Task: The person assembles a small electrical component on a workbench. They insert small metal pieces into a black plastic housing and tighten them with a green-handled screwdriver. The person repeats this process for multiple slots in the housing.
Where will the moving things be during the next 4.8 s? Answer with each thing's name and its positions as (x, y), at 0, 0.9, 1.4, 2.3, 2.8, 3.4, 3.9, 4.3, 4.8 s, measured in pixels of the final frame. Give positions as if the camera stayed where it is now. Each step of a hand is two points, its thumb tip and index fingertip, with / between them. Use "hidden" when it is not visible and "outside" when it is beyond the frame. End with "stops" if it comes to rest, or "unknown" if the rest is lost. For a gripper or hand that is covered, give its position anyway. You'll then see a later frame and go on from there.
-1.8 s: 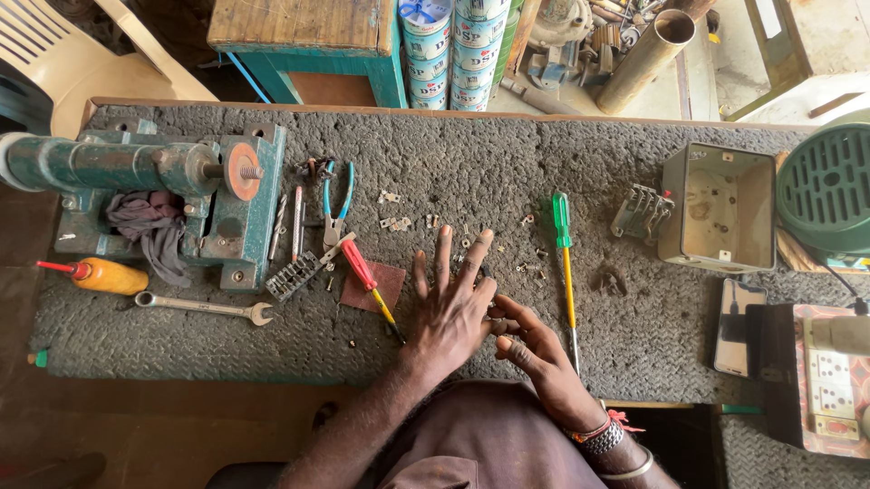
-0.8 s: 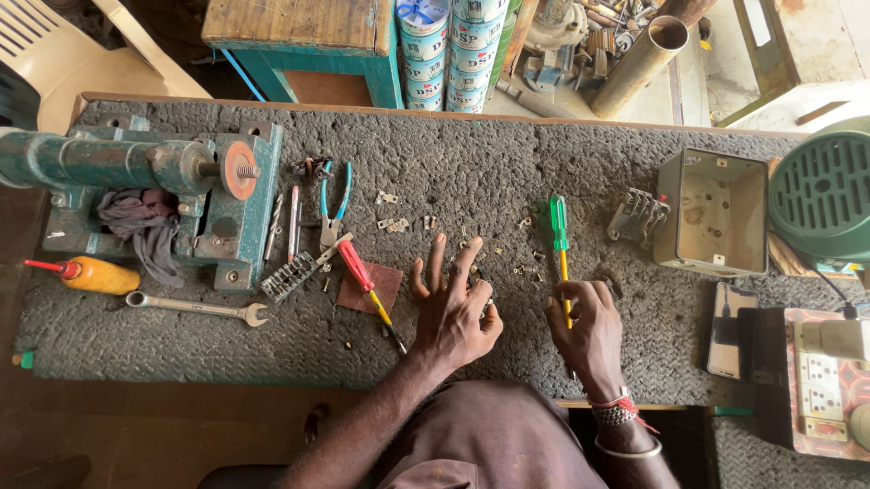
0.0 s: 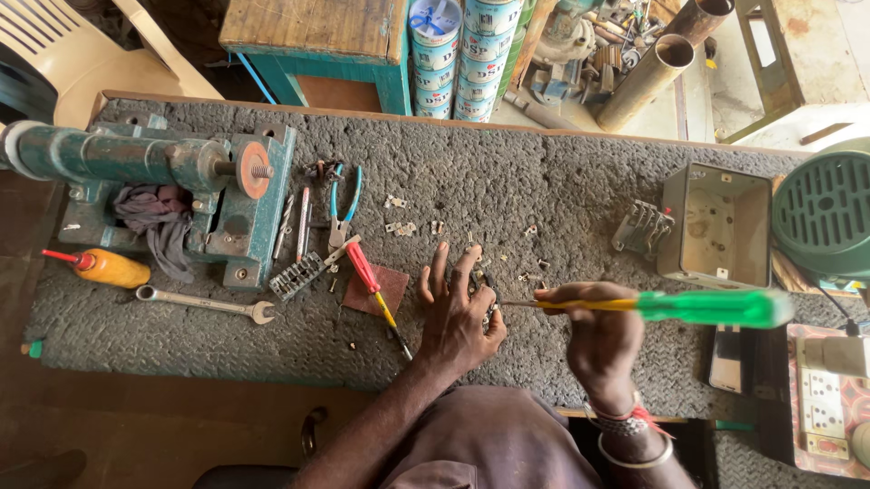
green-handled screwdriver: (639, 306) (627, 298) (606, 331) (670, 402) (728, 385) (606, 460) (655, 360) (558, 418) (624, 483)
black plastic terminal housing: (481, 296) (526, 293) (513, 315) (547, 362) (585, 344) (506, 379) (547, 350) (496, 358) (533, 388)
left hand: (493, 313)/(482, 307) (537, 310)/(526, 303) (526, 331)/(515, 323) (560, 379)/(546, 370) (597, 358)/(584, 349) (520, 395)/(508, 379) (563, 364)/(549, 340) (513, 376)/(495, 365) (547, 401)/(533, 384)
right hand: (576, 298)/(579, 285) (572, 312)/(582, 285) (553, 338)/(556, 322) (610, 402)/(607, 391) (659, 381)/(654, 365) (556, 447)/(558, 412) (636, 382)/(617, 371) (526, 404)/(524, 392) (577, 468)/(578, 454)

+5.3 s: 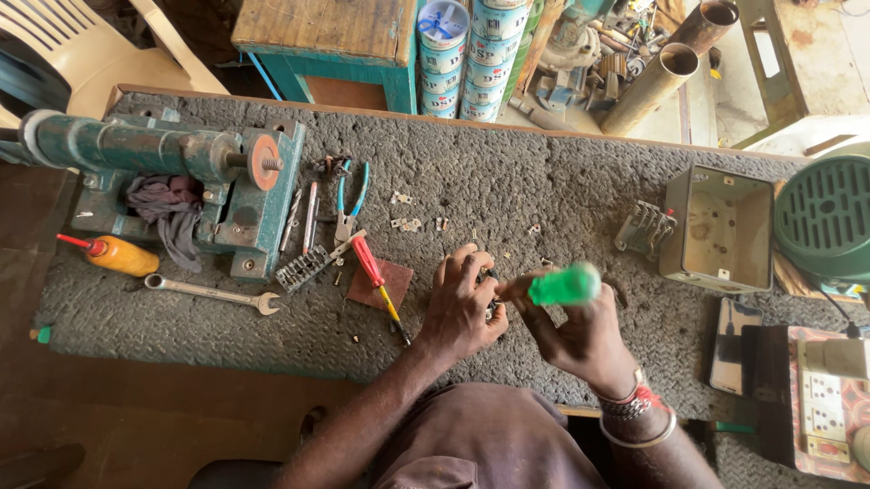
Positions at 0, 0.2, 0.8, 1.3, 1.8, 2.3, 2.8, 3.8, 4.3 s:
green-handled screwdriver: (542, 289) (500, 284) (546, 410) (541, 381) outside outside outside outside outside
black plastic terminal housing: (488, 295) (462, 308) (481, 343) (476, 324) (407, 368) (406, 388) (405, 407) (397, 394) (416, 385)
left hand: (500, 304)/(488, 291) (473, 319)/(461, 309) (491, 357)/(478, 349) (494, 333)/(480, 321) (426, 370)/(411, 355) (414, 396)/(400, 376) (423, 409)/(409, 393) (418, 393)/(403, 376) (432, 387)/(421, 368)
right hand: (522, 300)/(517, 277) (470, 311)/(493, 253) (543, 403)/(562, 359) (611, 387)/(521, 336) outside/(327, 466) outside outside outside outside

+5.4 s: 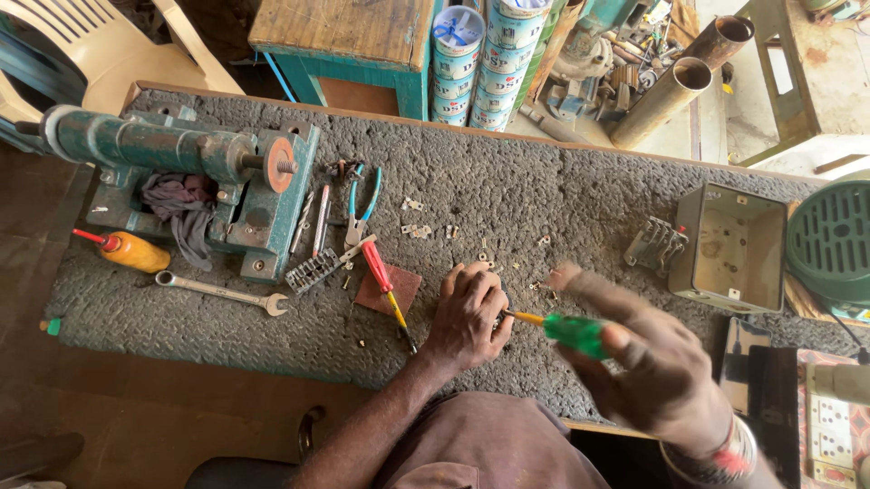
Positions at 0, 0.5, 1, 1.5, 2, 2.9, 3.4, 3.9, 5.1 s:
green-handled screwdriver: (557, 326) (568, 307) (578, 287) (595, 265) (596, 266) (635, 272) (758, 284) hidden hidden
black plastic terminal housing: (493, 312) (504, 304) (507, 297) (512, 287) (509, 281) (515, 284) (532, 293) (568, 318) hidden
left hand: (510, 316)/(498, 302) (518, 308)/(509, 293) (521, 299)/(512, 285) (529, 288)/(518, 279) (527, 289)/(517, 280) (540, 296)/(528, 284) (565, 306)/(549, 294) (625, 347)/(603, 327) unknown
right hand: (553, 365)/(618, 327) (563, 339)/(611, 294) (563, 317)/(635, 271) (594, 275)/(645, 235) (601, 287)/(640, 248) (664, 313)/(716, 247) (855, 345)/outside unknown

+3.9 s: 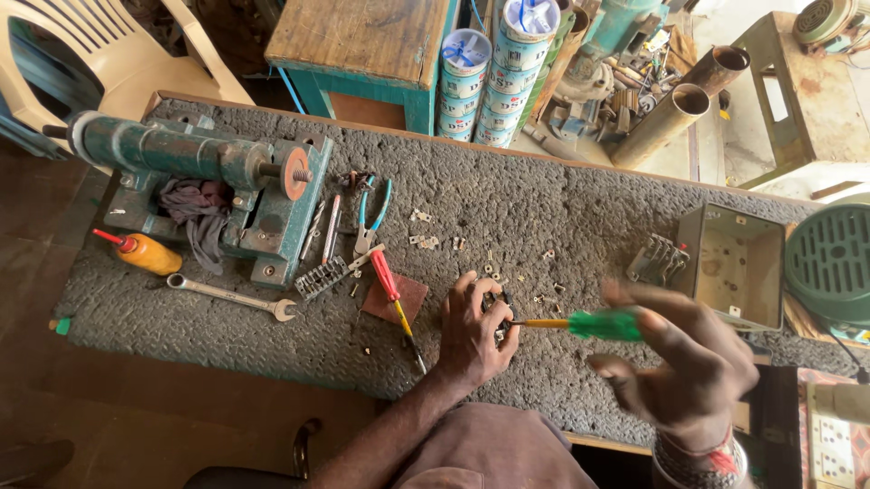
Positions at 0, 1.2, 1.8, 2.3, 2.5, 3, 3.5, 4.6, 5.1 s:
green-handled screwdriver: (575, 323) hidden hidden (661, 199) (675, 255) stops
black plastic terminal housing: (493, 315) (528, 406) (594, 481) (510, 250) stops
small metal terminal clip: (455, 243) (455, 243) (455, 243) (477, 205) (467, 224) (493, 270) (510, 307) stops
left hand: (513, 328)/(502, 317) (589, 467)/(562, 447) outside (508, 175)/(504, 164) (489, 195)/(481, 192) (481, 264)/(484, 252) (510, 307)/(507, 295) (504, 312)/(496, 298) (511, 308)/(504, 298)

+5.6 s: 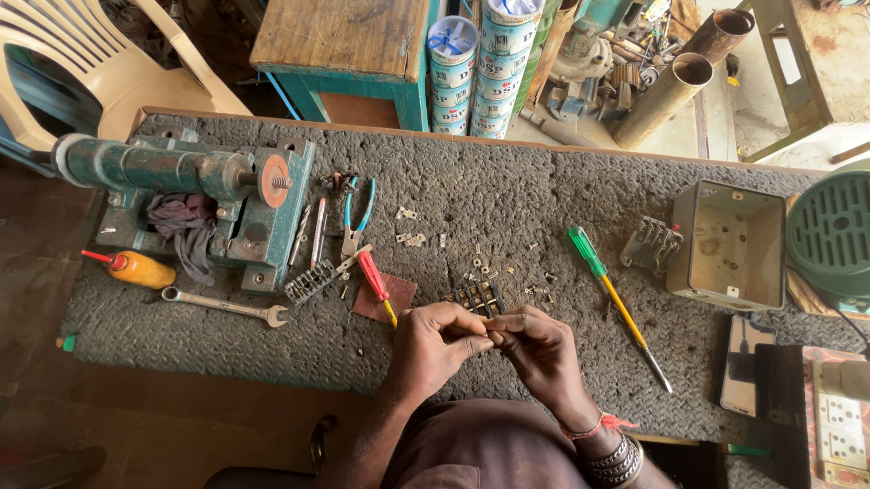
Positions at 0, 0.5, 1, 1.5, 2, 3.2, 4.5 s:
black plastic terminal housing: (477, 303) (477, 303) (477, 303) (477, 303) (471, 307) (498, 295) (498, 295)
small metal terminal clip: (489, 330) (484, 334) (483, 346) (499, 355) (519, 338) (528, 332) (527, 295)
small flat metal contact plate: (416, 240) (416, 240) (416, 240) (416, 240) (416, 240) (416, 230) (510, 271)
left hand: (490, 340)/(484, 329) (484, 338)/(484, 325) (481, 340)/(479, 333) (476, 351)/(473, 317) (458, 336)/(440, 299) (422, 225)/(428, 212) (494, 292)/(495, 274)
right hand: (493, 335)/(488, 327) (492, 348)/(483, 332) (490, 353)/(484, 337) (504, 355)/(501, 353) (529, 341)/(524, 342) (534, 331)/(533, 328) (546, 300)/(534, 302)

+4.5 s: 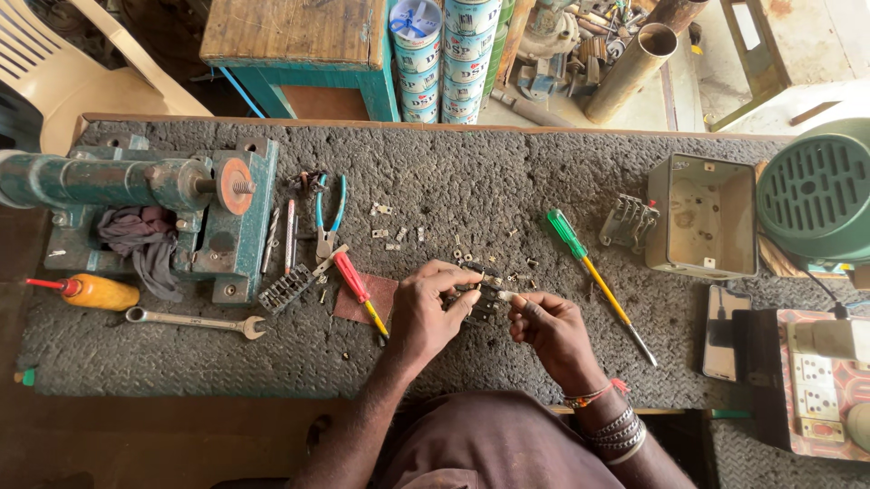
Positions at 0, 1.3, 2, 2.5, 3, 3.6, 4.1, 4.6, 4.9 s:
black plastic terminal housing: (484, 299) (471, 287) (481, 285) (481, 285) (481, 285) (481, 285) (481, 285) (479, 274) (479, 275)
small metal terminal clip: (506, 296) (505, 293) (508, 284) (505, 286) (509, 283) (508, 288) (514, 279) (499, 269) (498, 269)
left hand: (474, 297)/(473, 279) (473, 300)/(464, 263) (500, 282)/(502, 276) (498, 286)/(500, 278) (499, 281)/(499, 277) (497, 283)/(497, 279) (468, 265)/(469, 258) (497, 322)/(486, 279) (496, 321)/(486, 277)
right hand: (525, 299)/(513, 301) (511, 297)/(510, 298) (515, 292)/(510, 278) (508, 300)/(507, 279) (514, 298)/(516, 278) (514, 303)/(515, 287) (522, 289)/(519, 276) (504, 292)/(501, 281) (506, 290)/(501, 277)

